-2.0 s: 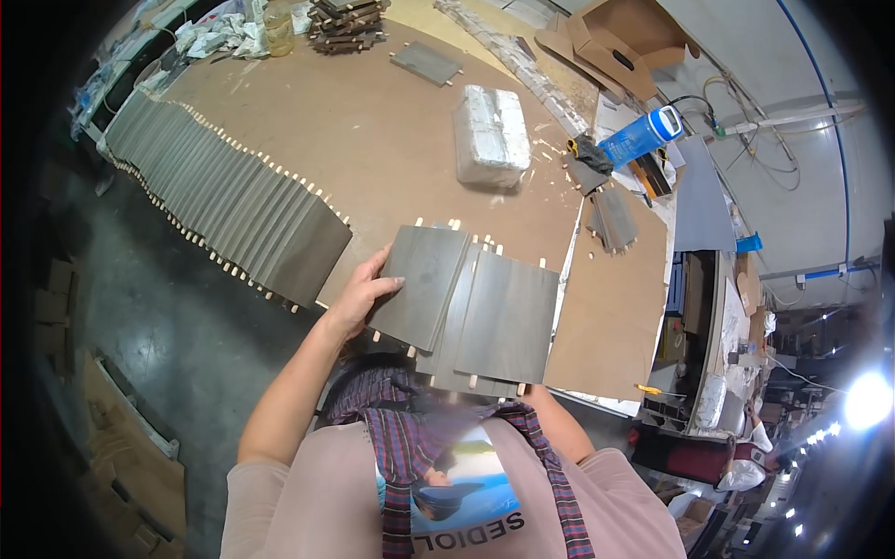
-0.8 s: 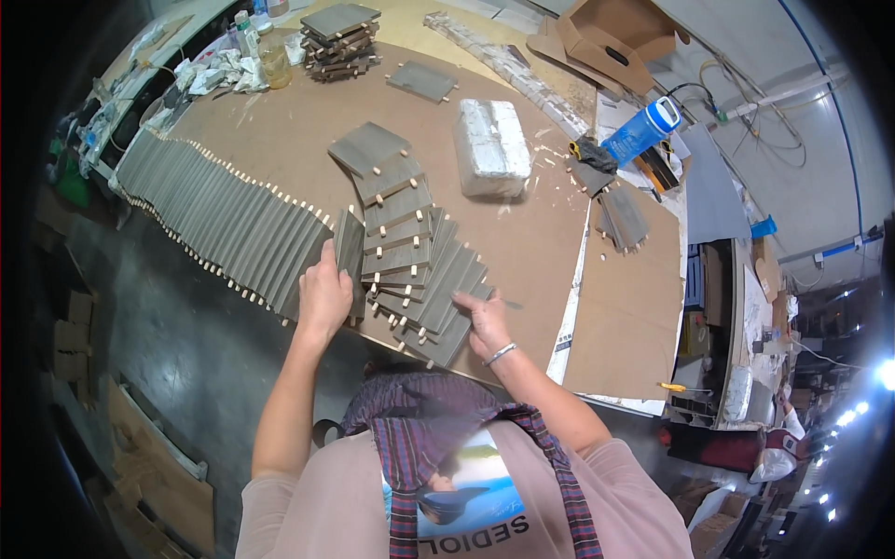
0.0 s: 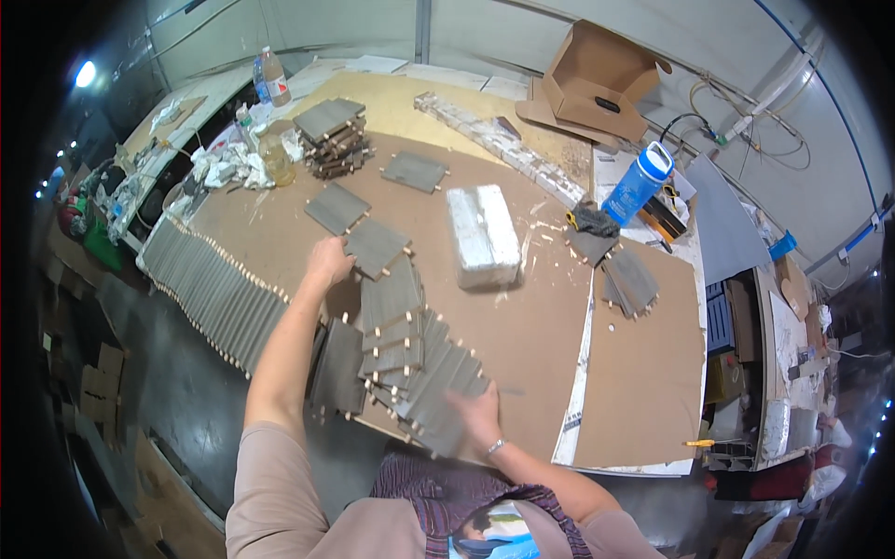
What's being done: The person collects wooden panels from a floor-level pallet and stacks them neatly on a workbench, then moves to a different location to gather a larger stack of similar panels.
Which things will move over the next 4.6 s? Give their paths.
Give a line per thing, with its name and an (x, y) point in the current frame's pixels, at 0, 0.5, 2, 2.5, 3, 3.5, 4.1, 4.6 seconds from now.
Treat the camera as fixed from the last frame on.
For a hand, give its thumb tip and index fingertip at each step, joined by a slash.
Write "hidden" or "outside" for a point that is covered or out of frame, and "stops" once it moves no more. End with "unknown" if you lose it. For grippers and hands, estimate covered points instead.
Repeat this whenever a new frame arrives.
stack of grey dowelled panels: (417, 361) (426, 378) (411, 336) (418, 337) (429, 348) (417, 310) (409, 300) (412, 313)
left hand: (352, 260)/(343, 244) (340, 226)/(317, 201) (394, 263)/(385, 285) (421, 327)/(399, 279) (424, 319)/(407, 261) (417, 301)/(391, 264) (412, 310)/(385, 265) (406, 303)/(379, 272)
right hand: (447, 393)/(469, 379) (486, 388)/(511, 374) (408, 272)/(416, 267) (412, 275)/(435, 267) (423, 275)/(436, 272) (423, 298)/(427, 268) (426, 303)/(422, 276) (410, 318)/(410, 313)

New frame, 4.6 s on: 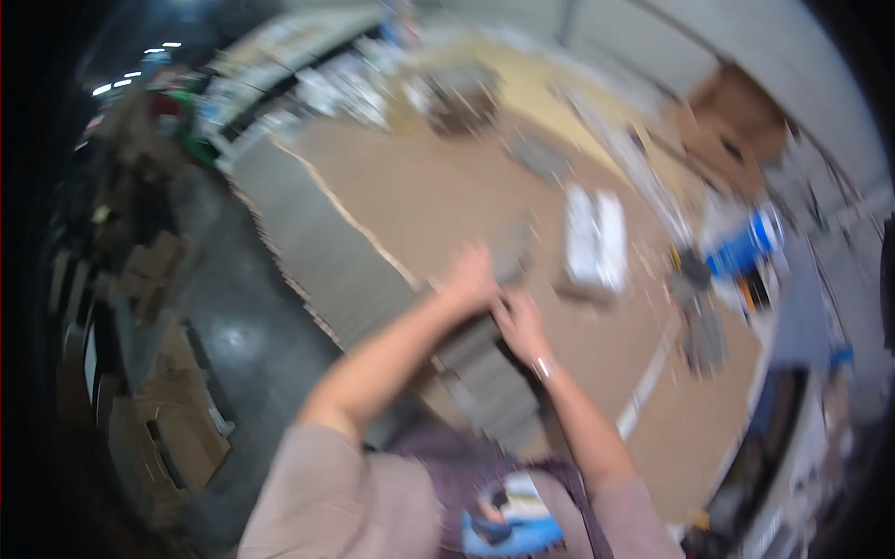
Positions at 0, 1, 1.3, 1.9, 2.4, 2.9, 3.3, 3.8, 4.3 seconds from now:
stack of grey dowelled panels: (496, 300) (489, 318) (472, 322) (445, 336) (438, 339) (425, 333) (425, 344) stops
grey wooden panel with dowels: hidden hidden hidden (379, 401) (405, 382) (354, 356) (322, 338) stops
left hand: (493, 289)/(475, 249) (471, 343)/(455, 295) (460, 347)/(436, 295) (359, 385)/(331, 361) (386, 366)/(379, 358) (371, 412)/(369, 406) (342, 429)/(343, 426) (317, 402)/(313, 398) (328, 346)/(326, 334)
right hand: (494, 307)/(495, 300) (499, 331)/(513, 337) (494, 310)/(516, 302) (456, 278)/(451, 284) (456, 277)/(458, 278) (466, 263)/(469, 268) (529, 315)/(533, 314) (352, 402)/(354, 391) (378, 402)/(388, 393)

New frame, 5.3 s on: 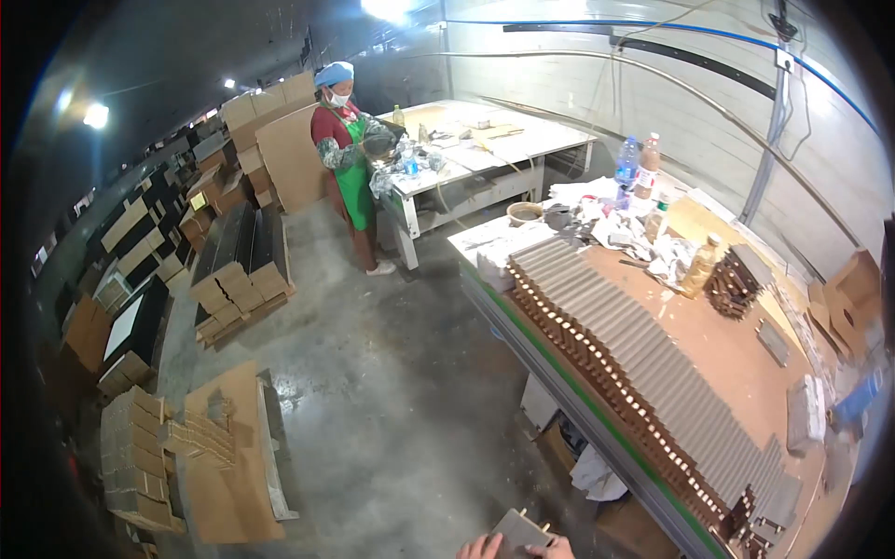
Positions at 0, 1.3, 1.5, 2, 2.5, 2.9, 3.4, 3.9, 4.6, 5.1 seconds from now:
stack of grey dowelled panels: (762, 496) (744, 496) (747, 498) (738, 495) (752, 500) (756, 504) (756, 515) (755, 504) (749, 491) (741, 498)
grey wooden panel with dowels: (519, 538) (747, 497) (746, 486) (741, 487) (752, 487) (743, 495) (746, 493) (749, 484) hidden hidden
left hand: outside/(492, 532) (747, 518)/(743, 515) (745, 504)/(747, 491) (721, 526)/(722, 514) (740, 517)/(744, 509) (729, 508)/(733, 497) (748, 496)/(727, 489) (755, 513)/(748, 494) (699, 524)/(672, 517) (705, 510)/(690, 510)
right hand: (531, 544)/(525, 540) (762, 448)/(756, 449) (763, 451)/(759, 451) (751, 452)/(743, 441) (770, 452)/(764, 456) (772, 455)/(765, 456) (771, 454)/(765, 455) (769, 455)/(762, 453) (762, 450)/(747, 438) (750, 461)/(740, 442)

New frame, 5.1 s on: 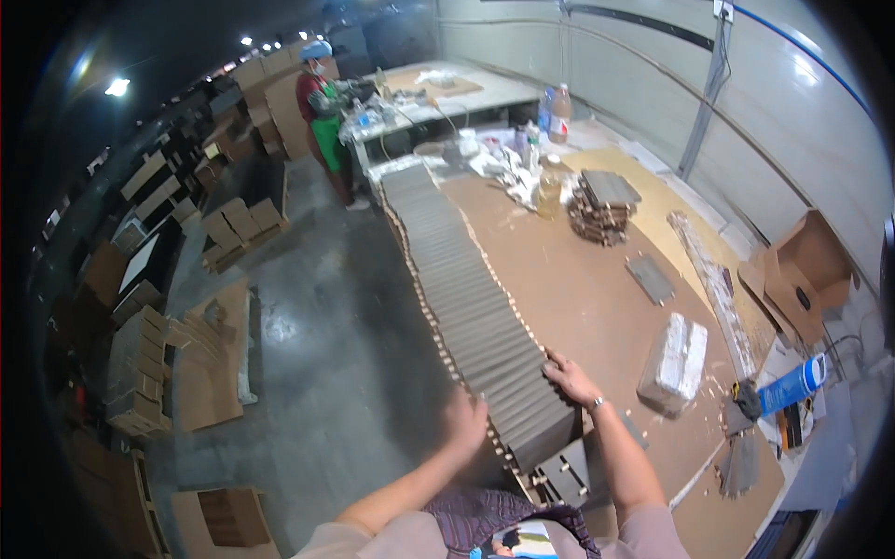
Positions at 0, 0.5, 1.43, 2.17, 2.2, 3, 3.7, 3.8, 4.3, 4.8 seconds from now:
stack of grey dowelled panels: (531, 408) (552, 421) stops
small stack of grey dowelled panels: (571, 472) (571, 472) (589, 480) (571, 480) (571, 475) (556, 463) (531, 461) (525, 457) (528, 447) (510, 439)
white plastic-wrapped block: (674, 363) (674, 363) (674, 363) (674, 363) (674, 363) (674, 363) (668, 378) (667, 398) (673, 535) outside
left hand: (479, 398)/(469, 393) (522, 478)/(533, 458) (568, 468)/(580, 445) (556, 474)/(567, 453) (555, 477)/(563, 453) (500, 493)/(487, 456) (451, 499)/(451, 491) (451, 497)/(450, 489) (480, 497)/(480, 495) (471, 483)/(471, 478)
right hand: (546, 369)/(546, 348) (628, 414)/(633, 394) (601, 511)/(600, 499) (582, 500)/(594, 489) (577, 499)/(589, 489) (586, 413)/(590, 393) (654, 384)/(681, 352) (656, 410)/(683, 374) (655, 545)/(697, 525) outside

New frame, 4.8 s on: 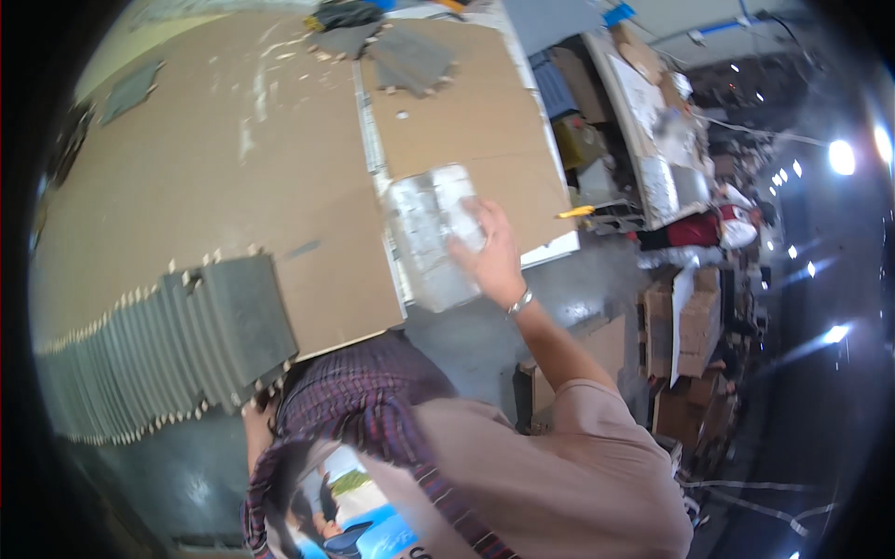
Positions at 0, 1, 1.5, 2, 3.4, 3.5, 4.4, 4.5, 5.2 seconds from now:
small stack of grey dowelled panels: (231, 328) (226, 348) (239, 352) (254, 313) (251, 320) (253, 320) (249, 318) (243, 326) (243, 324)
grey wooden panel with dowels: hidden hidden hidden hidden hidden hidden (170, 467) (152, 490) (181, 512)
left hand: (272, 392)/(269, 387) (265, 421)/(260, 412) (280, 422)/(275, 416) (277, 411)/(258, 402) (260, 399)/(243, 401) (259, 401)/(242, 402) (221, 443)/(200, 435) (205, 455)/(181, 447) (208, 454)/(196, 432)
right hand: (457, 239)/(478, 202) (537, 187)/(557, 184) (541, 191)/(553, 187) (458, 96)/(460, 75) (255, 301)/(203, 263) (257, 299)/(209, 263) (247, 284)/(209, 257) (226, 302)/(184, 255) (212, 325)/(192, 248)

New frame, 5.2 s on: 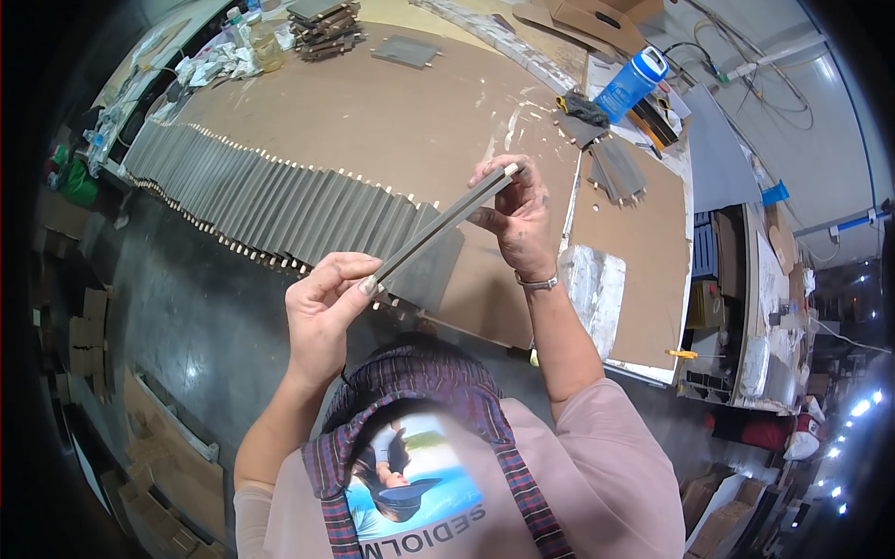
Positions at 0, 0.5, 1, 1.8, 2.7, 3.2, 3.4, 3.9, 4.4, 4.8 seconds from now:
small stack of grey dowelled panels: (420, 266) (420, 266) (420, 266) (412, 259) (404, 266) (396, 269) (396, 269) (396, 269) hidden hidden
grey wooden panel with dowels: (442, 228) (517, 208) (622, 151) (609, 162) (609, 162) (609, 162) (609, 162) (609, 162) hidden hidden
left hand: (368, 285)/(377, 264) (328, 283)/(336, 270) (329, 305)/(334, 299) (378, 336)/(376, 323) (385, 318)/(374, 323) (310, 292)/(280, 266) (310, 290)/(286, 266) (227, 236)/(230, 236) (248, 271)/(239, 279) (287, 407)/(288, 414)
right hand: (465, 217)/(491, 170) (535, 229)/(542, 214) (628, 183)/(634, 185) (432, 251)/(424, 197) (421, 230)/(422, 184) (321, 191)/(317, 162) (318, 200)/(315, 167) (282, 194)/(279, 151) (285, 192)/(278, 151) (311, 179)/(288, 147)

